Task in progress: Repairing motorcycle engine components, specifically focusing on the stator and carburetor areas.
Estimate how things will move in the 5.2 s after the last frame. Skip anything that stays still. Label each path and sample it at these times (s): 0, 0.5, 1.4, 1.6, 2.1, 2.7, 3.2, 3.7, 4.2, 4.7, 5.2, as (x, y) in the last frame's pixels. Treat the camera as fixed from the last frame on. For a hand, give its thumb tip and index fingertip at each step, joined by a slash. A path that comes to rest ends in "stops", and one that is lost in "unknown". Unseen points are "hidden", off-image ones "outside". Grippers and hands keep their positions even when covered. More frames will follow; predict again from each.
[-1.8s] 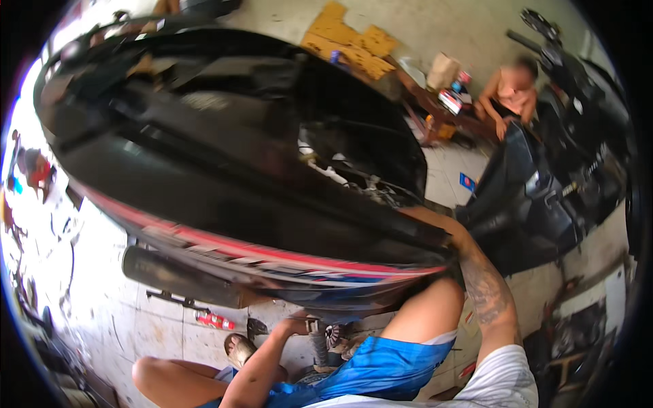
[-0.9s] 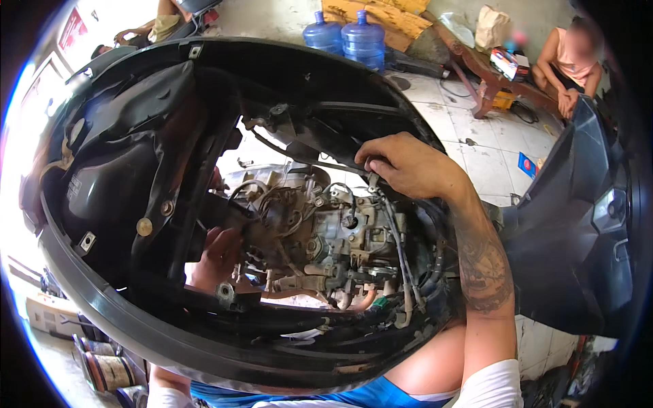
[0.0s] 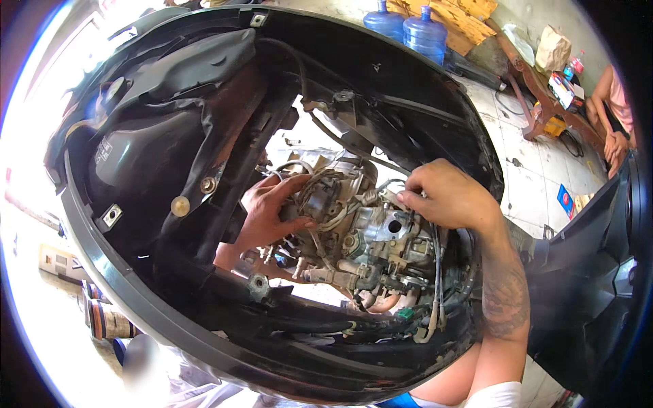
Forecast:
left hand: (309, 220)/(305, 176) (316, 184)/(328, 161) (296, 163)/(297, 154) (312, 152)/(305, 145) (318, 159)/(319, 147) (304, 149)/(307, 137) (303, 156)/(306, 143) (158, 270)/(159, 261) (319, 180)/(329, 170) (313, 176)/(319, 171) (324, 174)/(325, 165)
right hand: (404, 198)/(413, 198) (454, 217)/(468, 203) (448, 197)/(450, 191) (448, 199)/(450, 193) (448, 198)/(453, 193) (451, 200)/(454, 195) (452, 198)/(453, 193) (452, 203)/(461, 197) (450, 200)/(451, 191) (451, 202)/(455, 194) (457, 202)/(458, 196)

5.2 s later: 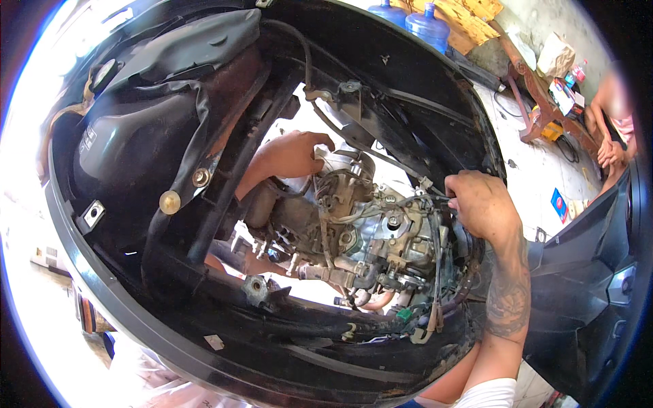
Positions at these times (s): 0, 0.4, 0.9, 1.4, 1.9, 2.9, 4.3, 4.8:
wiring harness with connectors: (329, 182) (346, 179) (306, 154) (296, 164) (289, 164) (293, 175) (357, 159) (364, 183)
left hand: (321, 165)/(322, 157) (350, 184)/(334, 173) (307, 162)/(296, 156) (301, 159)/(295, 149) (291, 164)/(290, 149) (275, 170)/(266, 162) (342, 154)/(336, 147) (335, 167)/(327, 160)
right hand: (457, 201)/(459, 194) (457, 203)/(454, 194) (444, 209)/(446, 197) (334, 192)/(312, 159) (323, 189)/(315, 175) (328, 185)/(319, 183) (373, 174)/(374, 172) (352, 222)/(351, 218)

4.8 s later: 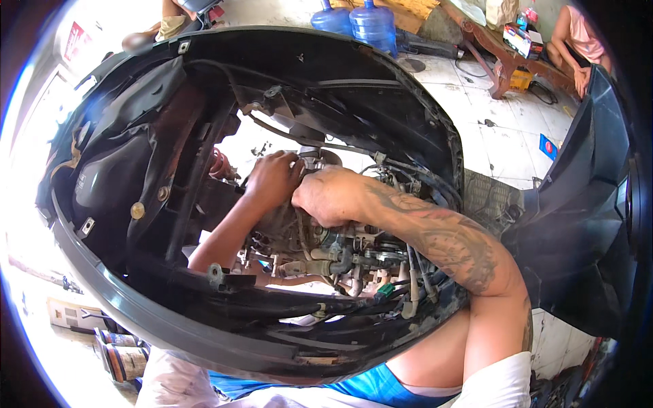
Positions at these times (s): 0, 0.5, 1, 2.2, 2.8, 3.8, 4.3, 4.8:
wiring harness with connectors: (305, 169) (288, 191) (290, 190) (284, 194) (288, 186) (286, 181) (292, 187) (295, 177)
left hand: (302, 169)/(294, 165) (291, 258)/(275, 228) (290, 261)/(294, 241) (293, 200)/(295, 209) (293, 198)/(283, 209) (290, 195)/(280, 200) (293, 205)/(288, 204) (296, 200)/(284, 193)
right hand: (323, 214)/(323, 211) (313, 213)/(301, 213) (318, 215)/(311, 213) (316, 200)/(312, 201) (329, 202)/(326, 204) (304, 197)/(311, 195) (312, 195)/(312, 195) (301, 186)/(306, 183)

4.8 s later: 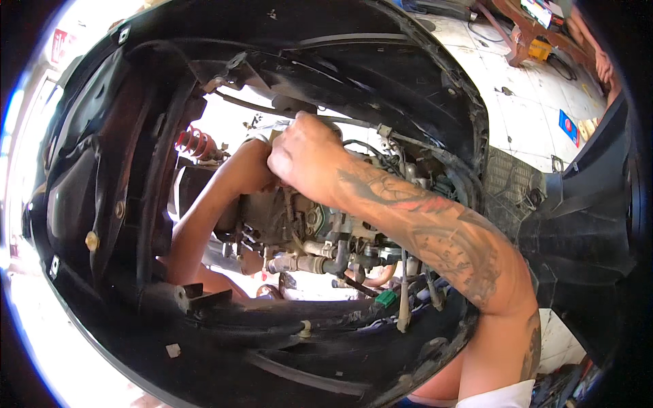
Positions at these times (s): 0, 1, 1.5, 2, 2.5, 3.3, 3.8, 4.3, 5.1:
round stator coil: hidden hidden (290, 313) (290, 313) (290, 313) (373, 296) (326, 292) (336, 275) (360, 246)
red and white patterned rag: hidden hidden (239, 343) (294, 348) (196, 290) (291, 321) stops
left hand: (277, 179)/(264, 172) (188, 255)/(180, 241) (218, 285)/(218, 274) (242, 331)/(247, 319) (265, 294)/(271, 277) (304, 311)/(305, 299) (270, 295)/(292, 275) (272, 295)/(287, 266) (266, 252)/(311, 252)
right hand: (278, 166)/(283, 163) (369, 167)/(368, 156) (480, 334)/(485, 341) (373, 327)/(379, 323) (241, 309)/(246, 288) (350, 297)/(359, 298) (297, 307)/(296, 290) (317, 317)/(312, 301) (366, 292)/(363, 282)

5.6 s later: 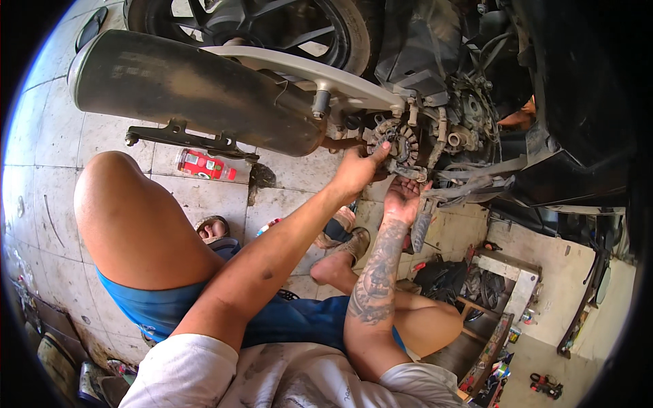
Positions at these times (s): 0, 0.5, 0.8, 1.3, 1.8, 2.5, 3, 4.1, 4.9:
round stator coil: (396, 143) (385, 167) (385, 161) (373, 170) (369, 193) (362, 194) (356, 219) (400, 134) (400, 126)
left hand: (390, 142)/(380, 145) (372, 147)/(383, 161) (368, 138)/(385, 150) (361, 188)/(358, 168) (338, 181)/(332, 167) (355, 188)/(333, 184) (376, 232)/(339, 200) (407, 133)/(395, 136) (396, 114)/(399, 123)
right hand: (432, 183)/(423, 174) (405, 180)/(408, 161) (399, 173)/(390, 164) (408, 176)/(383, 167) (397, 187)/(384, 168) (401, 182)/(391, 172) (404, 198)/(403, 193) (431, 142)/(419, 129) (422, 129)/(411, 120)

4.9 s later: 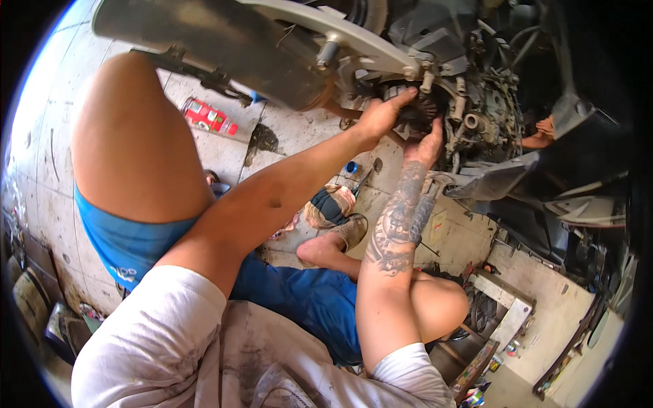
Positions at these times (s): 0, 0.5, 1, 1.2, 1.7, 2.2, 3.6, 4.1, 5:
round stator coil: (413, 107) (420, 103) (422, 102) (421, 106) (404, 118) (398, 114) (373, 130) (369, 131) (378, 135)
red and white patterned rag: (288, 224) (288, 224) (288, 224) (299, 220) (335, 205) (394, 181) (379, 181) (387, 192) (420, 169)
left hand: (409, 90)/(413, 104) (421, 90)/(413, 96) (413, 87)/(416, 91) (410, 85)/(418, 93) (391, 94)/(408, 109) (380, 91)/(403, 105) (363, 102)/(372, 120) (365, 103)/(376, 118) (370, 114)/(369, 134)
right hand: (437, 115)/(426, 105) (442, 112)/(432, 103) (443, 111)/(433, 100) (439, 115)/(431, 105) (266, 224)/(269, 201) (377, 174)/(398, 170) (347, 174)/(358, 153) (362, 186)/(374, 171) (348, 161)/(371, 141)

